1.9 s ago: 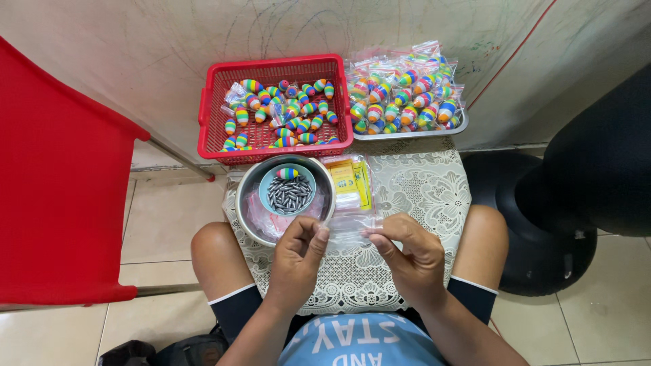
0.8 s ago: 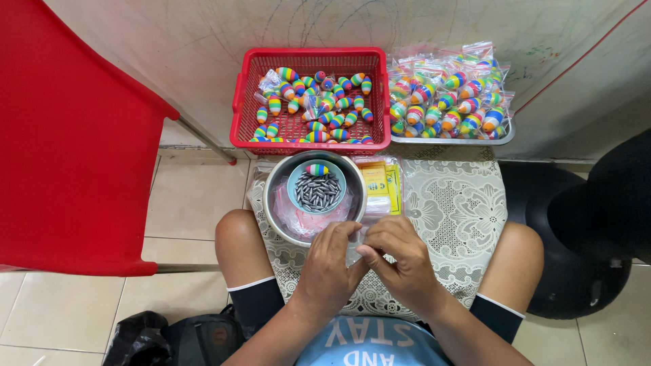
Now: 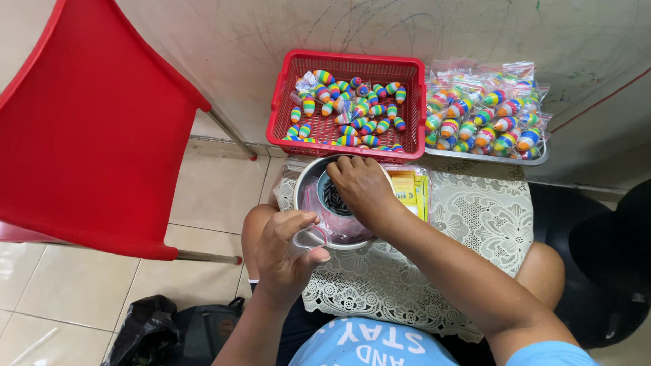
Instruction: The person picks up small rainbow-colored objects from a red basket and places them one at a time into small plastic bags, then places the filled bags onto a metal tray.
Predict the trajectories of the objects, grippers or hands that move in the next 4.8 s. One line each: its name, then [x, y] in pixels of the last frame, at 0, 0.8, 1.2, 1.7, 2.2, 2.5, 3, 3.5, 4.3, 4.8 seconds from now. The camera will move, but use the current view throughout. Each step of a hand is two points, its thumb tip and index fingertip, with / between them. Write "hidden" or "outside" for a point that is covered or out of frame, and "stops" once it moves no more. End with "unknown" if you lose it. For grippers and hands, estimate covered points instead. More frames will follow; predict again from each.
rainbow-striped oval float: hidden [408, 232] [397, 239] [375, 240] [387, 272] [401, 270] [408, 266] [416, 271] [428, 280] [420, 273]
small clear zip bag: [309, 239] [400, 238] [413, 235] [399, 245] [410, 271] [419, 266] [423, 263] [431, 271] [435, 277] [428, 266]
left hand: [323, 256]/[309, 219] [423, 249]/[412, 213] [427, 262]/[418, 198] [399, 250]/[396, 243] [408, 284]/[407, 254] [423, 267]/[418, 262] [421, 262]/[415, 257] [441, 275]/[437, 270] [423, 270]/[416, 270] [415, 258]/[410, 260]
right hand: [341, 179]/[337, 173] [416, 249]/[427, 234] [429, 245]/[418, 248] [420, 267]/[412, 259] [444, 282]/[434, 276] [438, 278]/[439, 254] [447, 264]/[446, 260] [440, 274]/[440, 275] [453, 275]/[450, 277] [434, 269]/[424, 266]

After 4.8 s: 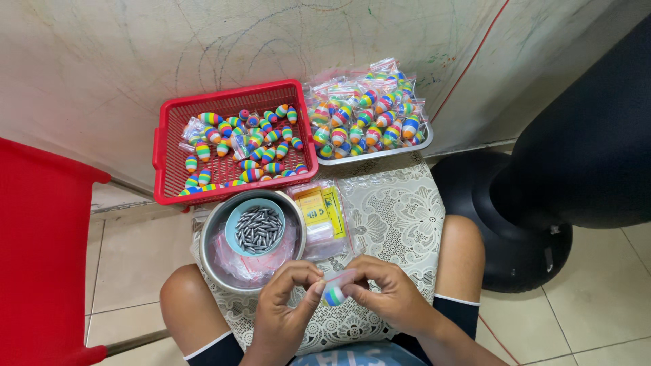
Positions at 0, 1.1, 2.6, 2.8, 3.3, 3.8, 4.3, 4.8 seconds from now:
rainbow-striped oval float: [334, 295] [399, 107] [369, 98] [383, 99] hidden hidden hidden hidden
small clear zip bag: [337, 287] [410, 89] [369, 94] [382, 95] hidden hidden hidden hidden
left hand: [321, 283]/[319, 287] [342, 128]/[341, 102] [338, 128]/[328, 114] [341, 132]/[331, 115] [344, 138]/[328, 108] [371, 163]/[338, 109] [358, 146]/[316, 84] [168, 241]/[152, 219]
right hand: [344, 287]/[335, 287] [410, 97]/[413, 101] [359, 97]/[363, 76] [372, 95]/[373, 84] [360, 121]/[370, 92] [359, 122]/[371, 87] [389, 102]/[401, 67] [390, 198]/[399, 159]

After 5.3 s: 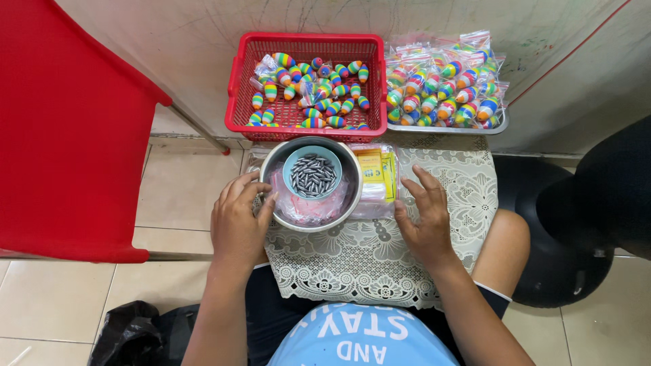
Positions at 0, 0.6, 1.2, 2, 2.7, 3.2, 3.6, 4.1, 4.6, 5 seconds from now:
left hand: [274, 197]/[269, 191] [290, 210]/[273, 184] [286, 190]/[272, 179] [304, 136]/[293, 122] [307, 103]/[288, 113] [302, 153]/[298, 147] [289, 210]/[271, 183] [286, 206]/[273, 187] [262, 177]/[260, 178] [284, 181]/[293, 186]
right hand: [399, 200]/[402, 179] [397, 201]/[396, 191] [398, 204]/[396, 196] [393, 206]/[396, 192] [395, 205]/[396, 193] [398, 204]/[397, 199] stops

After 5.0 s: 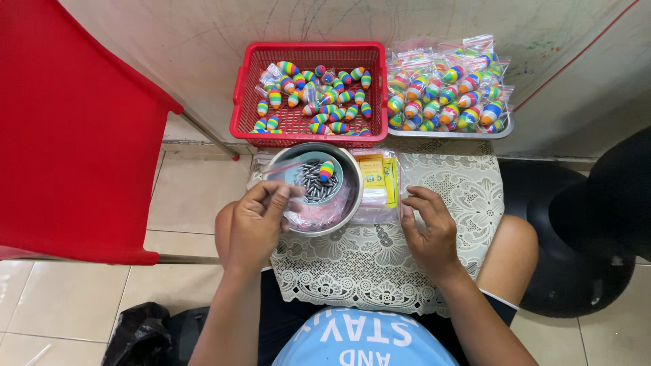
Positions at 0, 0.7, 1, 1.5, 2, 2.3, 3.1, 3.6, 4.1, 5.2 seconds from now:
small clear zip bag: [284, 178] [363, 209] [361, 216] [373, 215] [376, 228] [363, 214] [365, 216] [371, 219] [378, 238] [381, 232]
left hand: [286, 185]/[295, 190] [348, 229]/[346, 212] [335, 197]/[343, 204] [372, 223]/[364, 215] [360, 220]/[367, 219] [339, 210]/[348, 207] [347, 210]/[352, 209] [349, 212]/[357, 216] [390, 271]/[395, 222] [355, 223]/[359, 233]
right hand: [407, 205]/[403, 201] [385, 190]/[380, 193] [381, 210]/[374, 214] [395, 206]/[399, 188] [374, 208]/[371, 211] [381, 208]/[378, 192] [383, 213]/[382, 209] [395, 217]/[391, 227] [362, 254]/[393, 253] [394, 240]/[393, 237]

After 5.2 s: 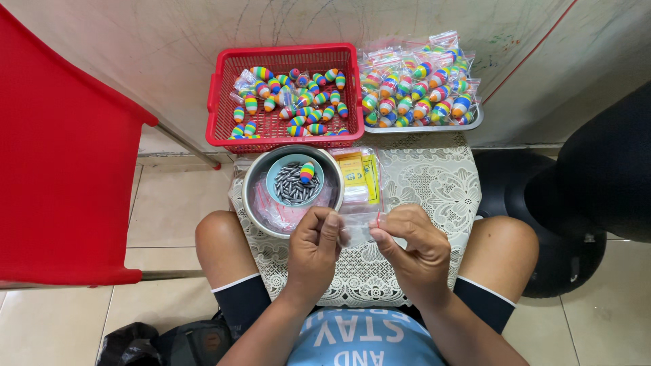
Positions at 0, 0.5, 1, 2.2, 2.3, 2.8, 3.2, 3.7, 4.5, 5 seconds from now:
rainbow-striped oval float: [306, 173] [306, 173] [306, 173] [306, 173] [306, 173] [299, 166] [293, 160] [331, 172] [353, 175] [344, 182]
small clear zip bag: [361, 227] [354, 220] [350, 220] [333, 225] [283, 221] [261, 223] [255, 218] [292, 208] [305, 207] [310, 206]
left hand: [335, 220]/[341, 229] [314, 212]/[333, 214] [318, 209]/[330, 212] [345, 232]/[329, 206] [301, 223]/[283, 195] [282, 234]/[264, 197] [274, 228]/[257, 192] [313, 220]/[286, 185] [326, 216]/[302, 183] [329, 217]/[304, 184]
right hand: [374, 233]/[372, 230] [366, 234]/[366, 228] [363, 236]/[361, 230] [359, 220]/[351, 212] [353, 194]/[346, 184] [303, 175]/[297, 179] [294, 168]/[288, 152] [342, 175]/[340, 151] [363, 177]/[353, 161] [347, 191]/[348, 167]

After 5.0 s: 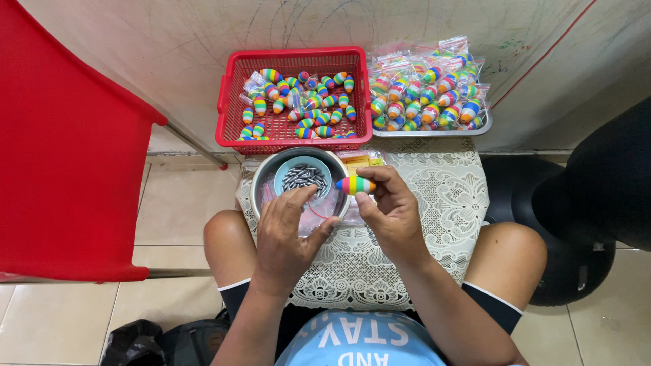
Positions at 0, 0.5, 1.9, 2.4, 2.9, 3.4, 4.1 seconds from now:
rainbow-striped oval float: [355, 185] [358, 184] [329, 213] [320, 215] [311, 217] [323, 225] [337, 227]
small clear zip bag: [320, 208] [320, 210] [331, 214] [328, 211] [327, 214] [333, 216] [342, 220]
left hand: [340, 219]/[316, 186] [342, 218]/[317, 186] [348, 223]/[333, 190] [330, 225]/[313, 184] [336, 222]/[325, 195] [347, 222]/[341, 207] [347, 214]/[340, 210]
right hand: [358, 194]/[359, 171] [363, 195]/[374, 184] [327, 225]/[340, 207] [350, 212]/[341, 218] [345, 225]/[345, 223] [349, 221]/[345, 215] [357, 213]/[356, 210]

